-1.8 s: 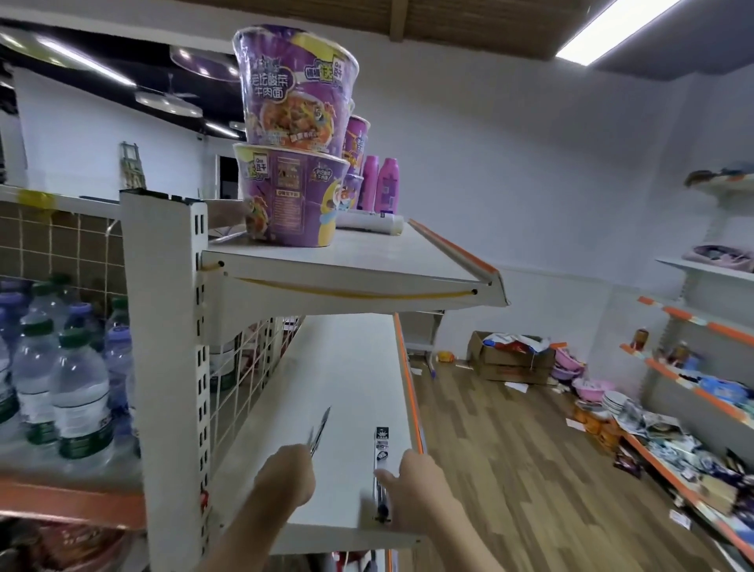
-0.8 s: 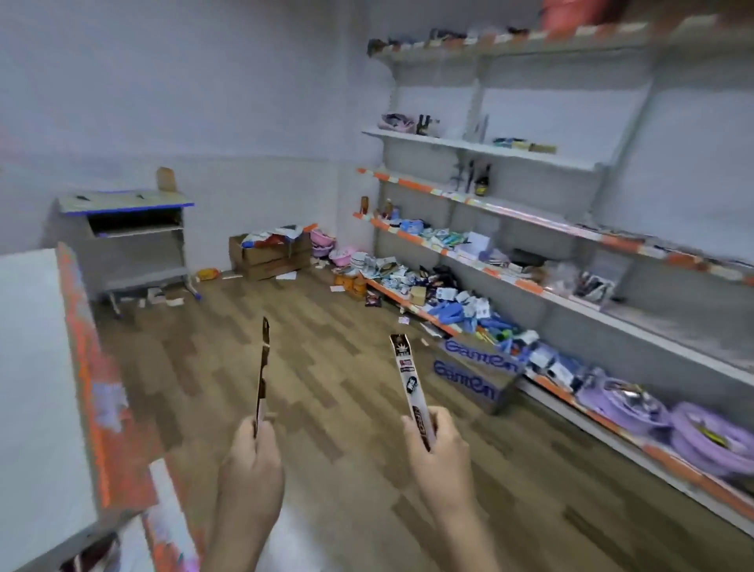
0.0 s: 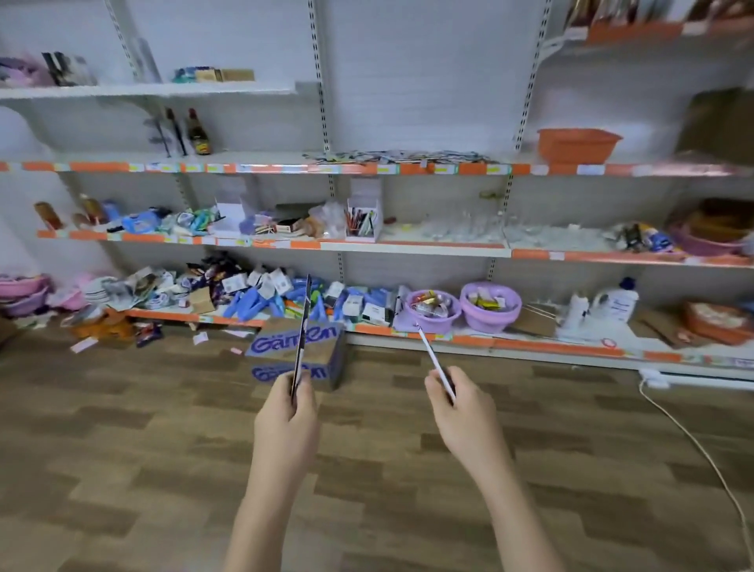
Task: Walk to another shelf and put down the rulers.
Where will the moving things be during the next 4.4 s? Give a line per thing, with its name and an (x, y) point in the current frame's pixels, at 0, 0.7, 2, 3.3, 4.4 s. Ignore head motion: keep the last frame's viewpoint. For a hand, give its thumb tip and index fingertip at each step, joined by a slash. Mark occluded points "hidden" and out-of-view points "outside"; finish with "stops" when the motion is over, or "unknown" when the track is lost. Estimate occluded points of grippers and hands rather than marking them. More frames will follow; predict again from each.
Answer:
black packaged ruler: (300, 342) (346, 220) (399, 154) (450, 134) (517, 151)
white and black packaged ruler: (437, 366) (420, 225) (451, 170) (525, 153) (529, 162)
left hand: (303, 373)/(311, 402) (345, 237)/(352, 248) (400, 161)/(400, 168) (451, 141)/(451, 149) (516, 153)/(513, 157)
right hand: (429, 377)/(428, 388) (417, 238)/(415, 251) (449, 171)/(448, 176) (524, 153)/(526, 151) (531, 159)/(531, 162)

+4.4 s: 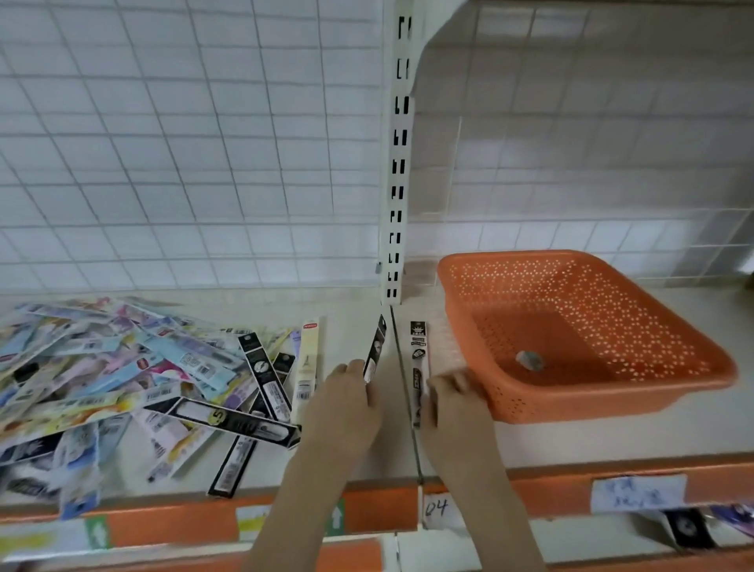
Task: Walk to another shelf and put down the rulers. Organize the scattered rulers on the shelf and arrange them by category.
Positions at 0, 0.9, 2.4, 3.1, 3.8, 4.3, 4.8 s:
black packaged ruler: (372, 357) (339, 367) stops
bunch of cream and pastel packaged rulers: (306, 369) (306, 369) (341, 331) (284, 344) (294, 330) (276, 352) (265, 374)
bunch of black and blue packaged rulers: (265, 376) (265, 376) (247, 349) (115, 291) (163, 367) (152, 378) (64, 342)
left hand: (370, 374)/(365, 372) (126, 395)/(129, 389) (297, 374)/(263, 343) (118, 312)/(95, 345) (168, 384)/(141, 394) (160, 405)/(133, 385) (67, 351)/(74, 379)
right hand: (422, 396)/(423, 399) (308, 368)/(312, 370) (348, 348)/(348, 365) (284, 355)/(301, 372) (293, 341)/(303, 361) (262, 367)/(290, 380) (237, 402)/(276, 410)

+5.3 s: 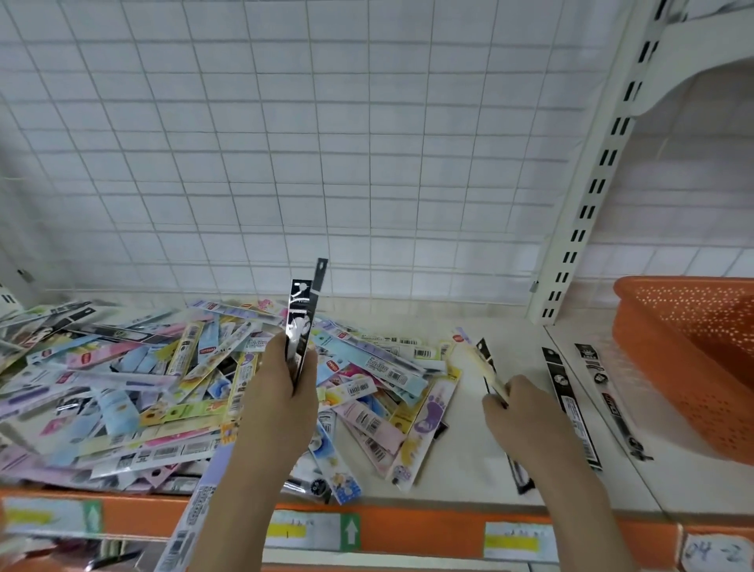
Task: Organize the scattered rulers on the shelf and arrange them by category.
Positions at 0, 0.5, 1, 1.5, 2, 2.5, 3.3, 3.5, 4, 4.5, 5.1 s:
bunch of cream and pastel packaged rulers: (485, 375) (431, 379) (473, 365) (488, 354) (453, 336) (478, 296) (487, 325) (480, 322) (429, 323) (405, 319) (398, 318)
bunch of black and blue packaged rulers: (300, 330) (247, 331) (328, 348) (363, 333) (335, 328) (359, 316) (367, 302) (343, 292) (294, 293) (247, 291) (277, 298)
left hand: (312, 345)/(307, 356) (255, 350)/(265, 359) (337, 365)/(324, 385) (358, 353)/(347, 374) (330, 347)/(318, 371) (348, 333)/(339, 355) (369, 340)/(340, 317) (361, 334)/(345, 315) (297, 318)/(299, 339) (255, 313)/(263, 329) (261, 340)/(266, 349)
right hand: (491, 391)/(500, 403) (408, 403)/(448, 426) (470, 385)/(484, 403) (488, 369)/(502, 394) (448, 368)/(466, 375) (480, 319)/(473, 335) (485, 347)/(493, 360) (483, 349)/(488, 342) (435, 345)/(436, 355) (402, 342)/(412, 353) (403, 349)/(405, 354)

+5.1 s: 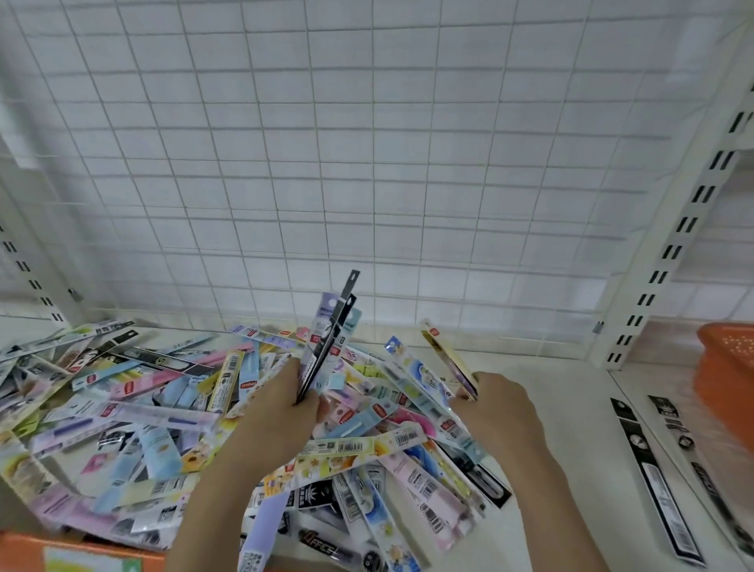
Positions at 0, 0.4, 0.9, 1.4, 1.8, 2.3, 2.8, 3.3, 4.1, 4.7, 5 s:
bunch of cream and pastel packaged rulers: (452, 362) (529, 372) (564, 383) (560, 379) (515, 378) (415, 372) (303, 403) (354, 391) (478, 367) (509, 364) (531, 366)
bunch of black and blue packaged rulers: (326, 339) (406, 342) (469, 383) (466, 352) (382, 334) (263, 342) (199, 344) (225, 357) (370, 348) (384, 350) (386, 331)
left hand: (309, 384)/(314, 394) (395, 356)/(370, 388) (417, 411)/(426, 397) (419, 361)/(411, 368) (350, 356)/(341, 371) (269, 361)/(251, 398) (208, 369)/(199, 359) (242, 375)/(228, 396) (351, 377)/(340, 379) (379, 374)/(354, 389) (362, 371)/(357, 371)
right hand: (458, 397)/(462, 404) (520, 392)/(530, 400) (537, 404)/(552, 416) (537, 400)/(553, 420) (506, 397)/(515, 422) (424, 393)/(433, 412) (309, 437)/(336, 439) (366, 415)/(387, 431) (488, 398)/(494, 409) (512, 406)/(507, 390) (518, 398)/(527, 400)

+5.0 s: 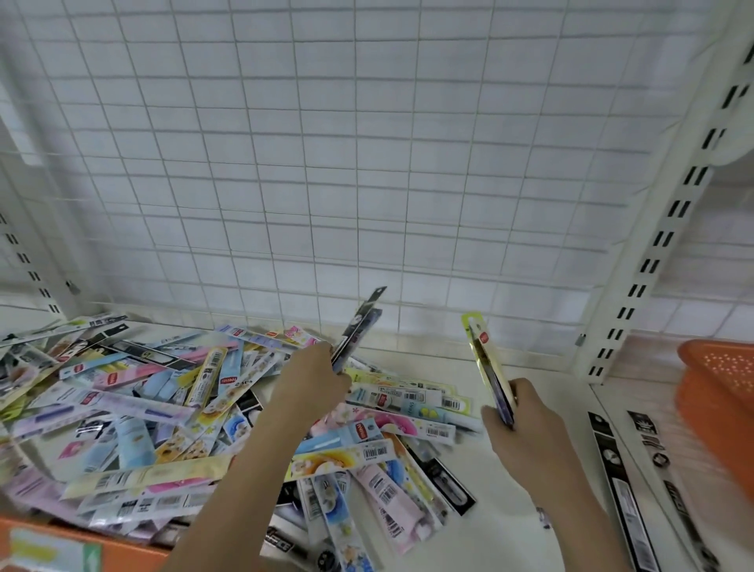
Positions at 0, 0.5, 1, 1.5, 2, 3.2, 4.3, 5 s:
bunch of cream and pastel packaged rulers: (492, 373) (608, 385) (702, 450) (687, 491) (690, 504) (612, 488) stops
bunch of black and blue packaged rulers: (356, 333) (457, 348) (551, 401) (569, 438) (599, 476) (584, 470) stops
bunch of yellow and pink packaged rulers: (147, 478) (147, 478) (147, 478) (147, 478) (147, 478) (178, 480) (150, 447) (180, 447)
bunch of orange cartoon and blue packaged rulers: (336, 460) (336, 460) (336, 460) (336, 460) (336, 460) (293, 467) (371, 442) (331, 405)
left hand: (338, 373)/(331, 372) (464, 354)/(436, 404) (561, 412)/(551, 451) (577, 435)/(547, 451) (578, 449)/(560, 472) (175, 458)/(176, 476) (184, 430)/(193, 417) (197, 442)/(182, 453)
right hand: (487, 406)/(497, 408) (559, 381)/(590, 430) (641, 449)/(664, 451) (646, 435)/(650, 445) (644, 424)/(636, 421) (299, 461)/(295, 461) (347, 437)/(342, 434) (336, 434)/(343, 427)

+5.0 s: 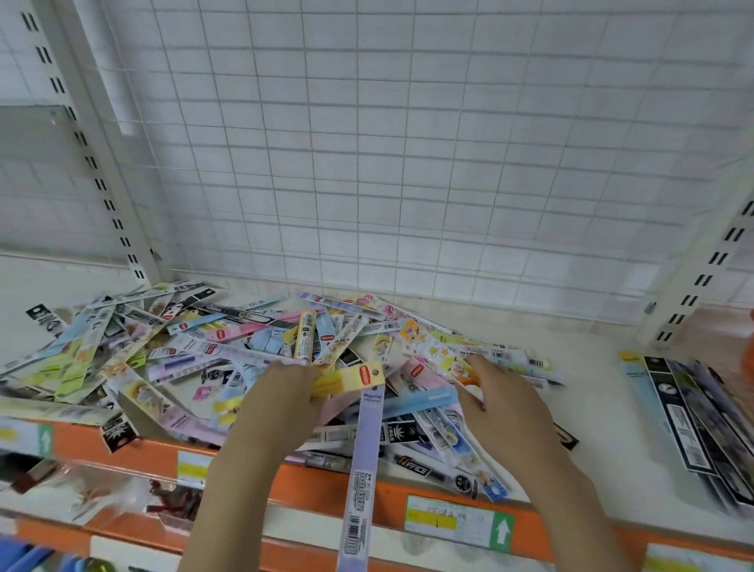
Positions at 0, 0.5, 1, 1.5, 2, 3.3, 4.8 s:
bunch of yellow and pink packaged rulers: (330, 383) (337, 376) (328, 365) (372, 360) (406, 367) (360, 306) (382, 306)
bunch of orange cartoon and blue packaged rulers: (442, 356) (428, 364) (398, 391) (489, 347) (501, 357) (447, 368) (518, 326)
left hand: (329, 385)/(316, 394) (350, 373)/(323, 375) (302, 369)/(293, 400) (343, 369)/(330, 393) (360, 378)/(357, 393) (347, 330)/(339, 358) (354, 339)/(338, 343)
right hand: (457, 378)/(461, 373) (446, 389)/(453, 393) (414, 401)/(413, 397) (498, 366)/(490, 340) (501, 381)/(521, 341) (451, 389)/(462, 371) (531, 352)/(533, 351)

